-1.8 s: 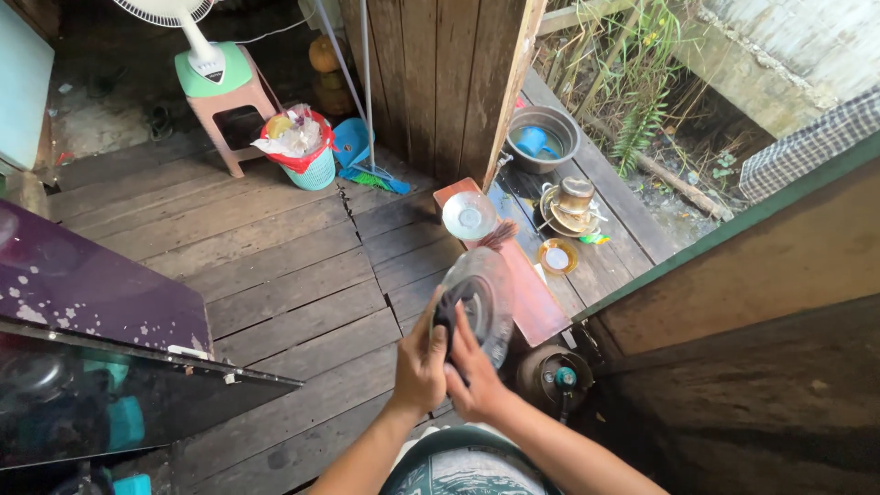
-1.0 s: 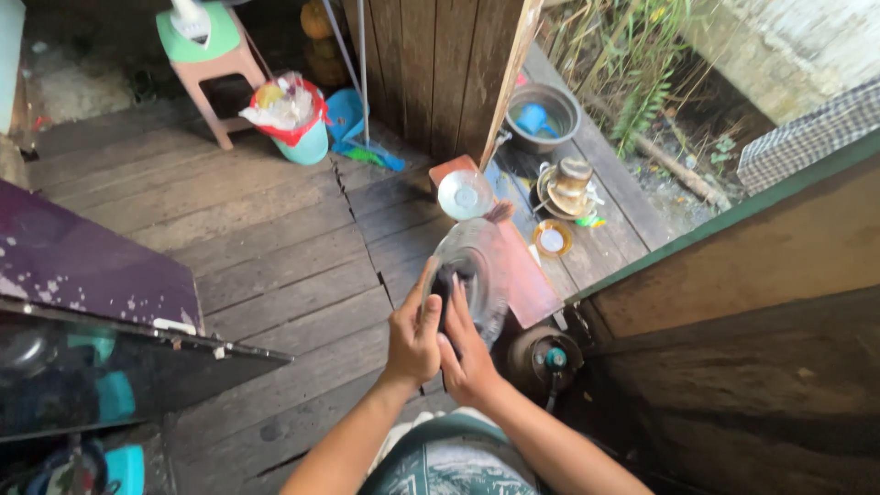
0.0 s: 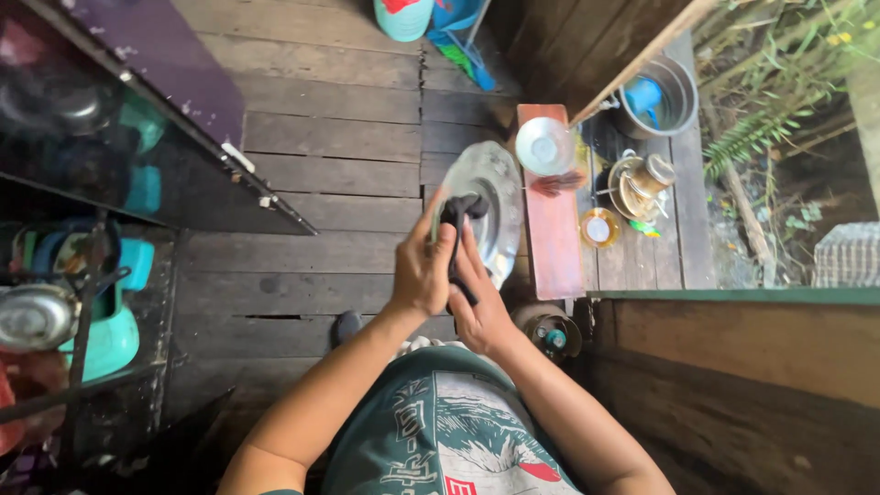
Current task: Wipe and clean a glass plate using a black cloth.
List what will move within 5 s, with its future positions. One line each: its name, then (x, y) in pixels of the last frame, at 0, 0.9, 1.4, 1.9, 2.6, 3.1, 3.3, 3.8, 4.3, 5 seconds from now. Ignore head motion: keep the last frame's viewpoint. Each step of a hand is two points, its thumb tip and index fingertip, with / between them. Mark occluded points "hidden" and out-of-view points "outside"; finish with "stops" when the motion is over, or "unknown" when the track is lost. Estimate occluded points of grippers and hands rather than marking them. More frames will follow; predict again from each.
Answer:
clear glass plate: (478, 220) (426, 251) (449, 272) (489, 279) (505, 271) (488, 240) (516, 249) (502, 251) (505, 237) (519, 251)
black cloth: (459, 227) (446, 228) (463, 296) (560, 244) (532, 250) (520, 267) (536, 239) (532, 221) (513, 250) (547, 229)
left hand: (446, 229)/(439, 188) (409, 246)/(402, 221) (377, 245)/(370, 226) (468, 284)/(484, 288) (499, 276)/(499, 286) (456, 233)/(488, 243) (498, 268)/(502, 274) (496, 264)/(492, 278) (495, 263)/(500, 254) (508, 263)/(512, 265)
right hand: (450, 291)/(453, 235) (435, 273)/(443, 228) (472, 320)/(460, 294) (535, 297)/(551, 284) (512, 291)/(535, 244) (503, 292)/(530, 254) (507, 284)/(535, 248) (519, 260)/(534, 221) (506, 265)/(517, 236) (544, 254)/(556, 217)

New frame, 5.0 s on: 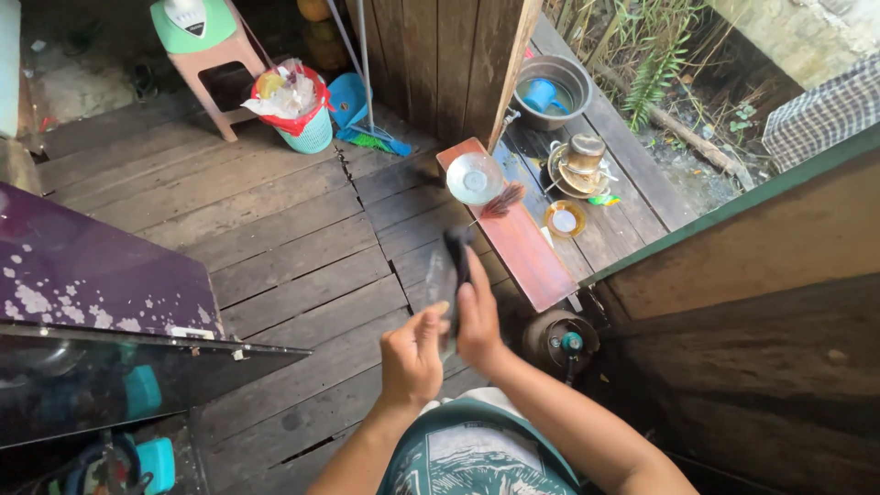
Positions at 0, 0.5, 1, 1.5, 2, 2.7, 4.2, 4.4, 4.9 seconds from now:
clear glass plate: (440, 296) (425, 293) (396, 308) (337, 360) outside outside outside outside outside
black cloth: (458, 264) (422, 272) (407, 268) (403, 332) (386, 431) outside (279, 490) (289, 478) (304, 466)
left hand: (432, 312)/(444, 309) (424, 310)/(435, 325) (415, 309)/(423, 320) (418, 388)/(387, 359) outside outside/(334, 482) outside outside outside
right hand: (465, 286)/(462, 250) (432, 316)/(426, 279) (417, 308)/(409, 271) (438, 283)/(403, 306) (357, 410)/(354, 408) outside outside/(277, 484) (285, 488)/(288, 472) (301, 469)/(302, 459)

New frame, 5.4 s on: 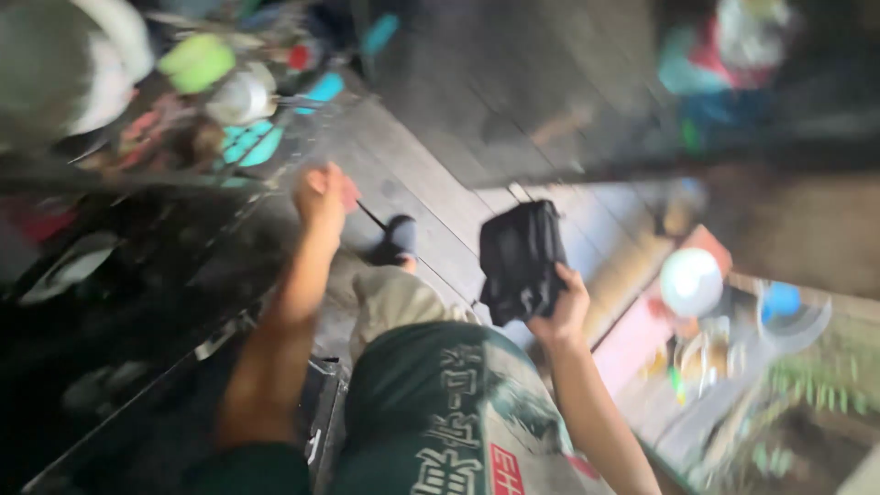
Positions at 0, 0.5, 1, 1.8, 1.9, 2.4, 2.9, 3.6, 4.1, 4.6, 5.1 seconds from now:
black cloth: (521, 261) (589, 295) (650, 370) (701, 394) (707, 386) (678, 388) (694, 386) outside outside (827, 302) (806, 298)
clear glass plate: (690, 282) (690, 282) (690, 282) (690, 282) (690, 282) (691, 273) (709, 277) (866, 435) (869, 376) (783, 298) (796, 284)
left hand: (335, 164)/(346, 185) (578, 331)/(580, 309) (647, 404)/(663, 400) (646, 300)/(652, 295) (650, 293)/(661, 287) (657, 285)/(669, 283) (678, 290)/(676, 287) (870, 419)/(856, 419) (875, 376)/(819, 371) (757, 285)/(733, 294) (765, 292)/(762, 283)
right hand: (560, 264)/(536, 254) (621, 319)/(585, 290) (654, 390)/(641, 373) (707, 409)/(700, 395) (713, 403)/(705, 389) (686, 401)/(675, 393) (699, 399)/(693, 386) (867, 439)/outside (828, 394)/outside (762, 322)/(829, 308) (766, 311)/(824, 283)

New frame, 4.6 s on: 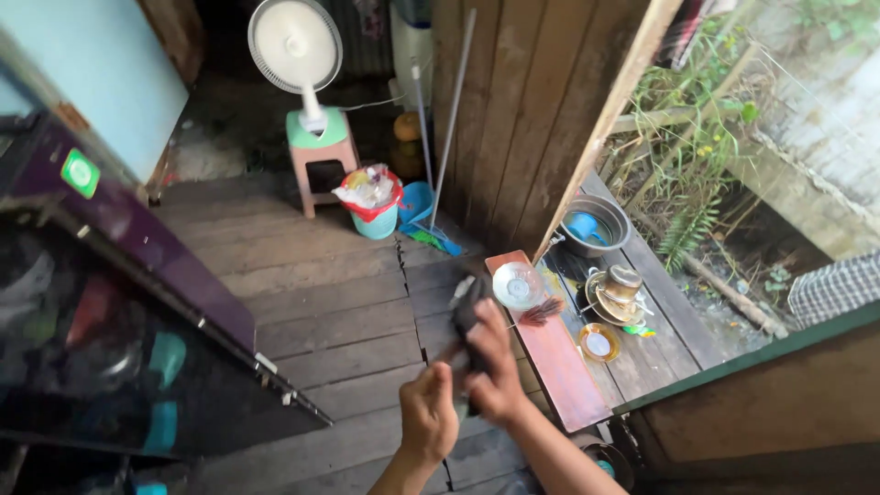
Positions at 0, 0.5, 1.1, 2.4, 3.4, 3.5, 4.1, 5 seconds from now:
black cloth: (472, 323) (451, 345) (487, 358) (517, 382) (520, 394) (529, 394) (555, 371) (468, 362)
clear glass plate: (462, 344) (421, 359) (477, 371) (488, 375) (498, 373) (505, 378) (465, 366) (478, 381)
left hand: (434, 362)/(449, 370) (402, 394)/(418, 371) (483, 398)/(480, 406) (476, 390)/(487, 374) (533, 449)/(521, 398) (521, 466)/(518, 412) (404, 395)/(420, 346) (430, 387)/(435, 351)
right hand: (470, 372)/(474, 327) (446, 378)/(447, 325) (493, 405)/(493, 361) (516, 396)/(512, 369) (573, 369)/(523, 361) (579, 371)/(536, 362) (531, 393)/(536, 377) (463, 403)/(462, 357)

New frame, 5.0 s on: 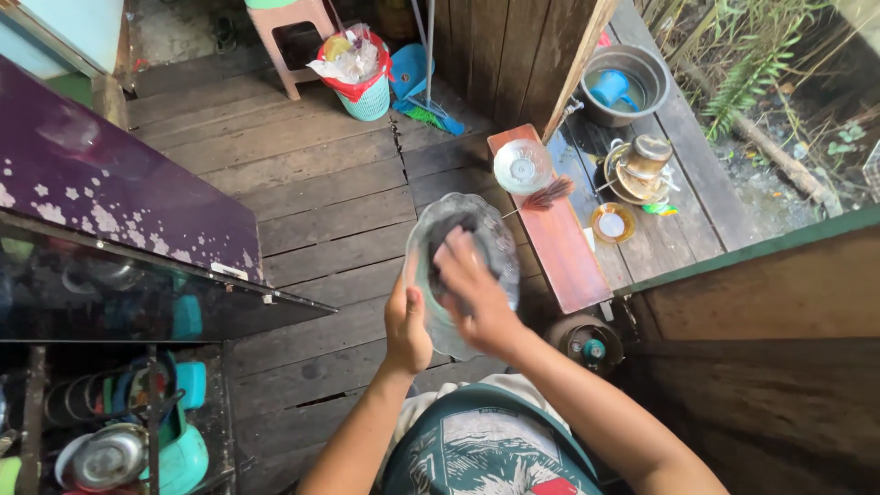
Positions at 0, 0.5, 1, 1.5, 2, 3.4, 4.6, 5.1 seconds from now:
black cloth: (454, 254) (436, 249) (439, 201) (450, 247) (441, 259) (469, 236) (459, 257) (466, 265)
clear glass plate: (463, 275) (451, 256) (442, 285) (422, 270) (433, 267) (433, 258) (487, 264) (491, 276)
left hand: (408, 287)/(417, 245) (406, 279)/(416, 242) (393, 295)/(403, 250) (378, 286)/(383, 245) (390, 280)/(392, 242) (399, 267)/(398, 230) (449, 283)/(440, 242) (460, 289)/(450, 254)
right hand: (451, 296)/(446, 250) (439, 305)/(425, 254) (431, 268)/(420, 215) (439, 295)/(440, 248) (445, 311)/(437, 266) (460, 276)/(461, 239) (460, 312)/(454, 259) (457, 323)/(462, 272)

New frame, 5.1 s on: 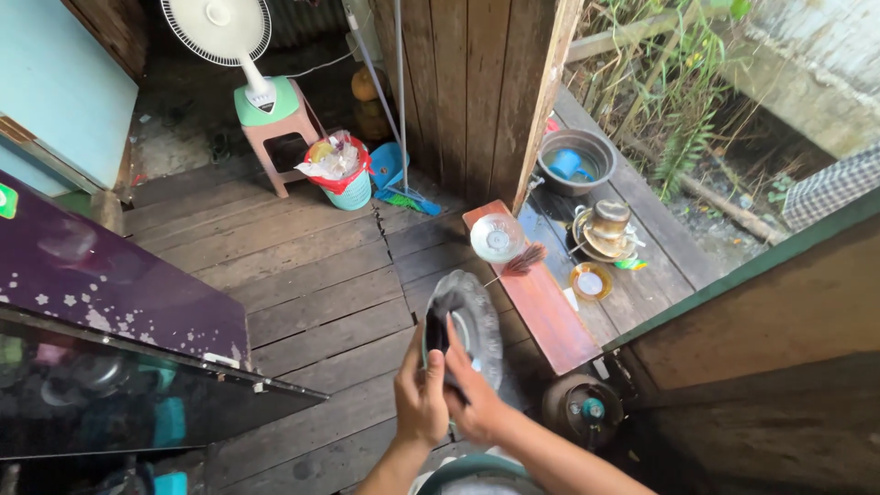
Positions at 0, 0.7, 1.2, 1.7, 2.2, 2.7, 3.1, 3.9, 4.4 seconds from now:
black cloth: (440, 327) (439, 381) (557, 260) (457, 294) (428, 344) (447, 299) (419, 295) (470, 282) (467, 320)
clear glass plate: (463, 334) (419, 359) (461, 366) (438, 343) (408, 292) (436, 327) (417, 337) (456, 304) (456, 287)
left hand: (433, 349)/(422, 317) (345, 350)/(374, 337) (403, 426)/(422, 400) (410, 369)/(430, 378) (383, 331)/(424, 333) (423, 375)/(443, 342) (425, 352)/(435, 365) (444, 361)/(456, 334) (438, 312)/(468, 311)
right hand: (438, 387)/(437, 334) (466, 410)/(448, 389) (528, 309)/(534, 261) (453, 361)/(450, 298) (433, 377)/(425, 333) (452, 339)/(440, 283) (429, 324)/(412, 273) (479, 307)/(472, 258) (482, 337)/(488, 291)

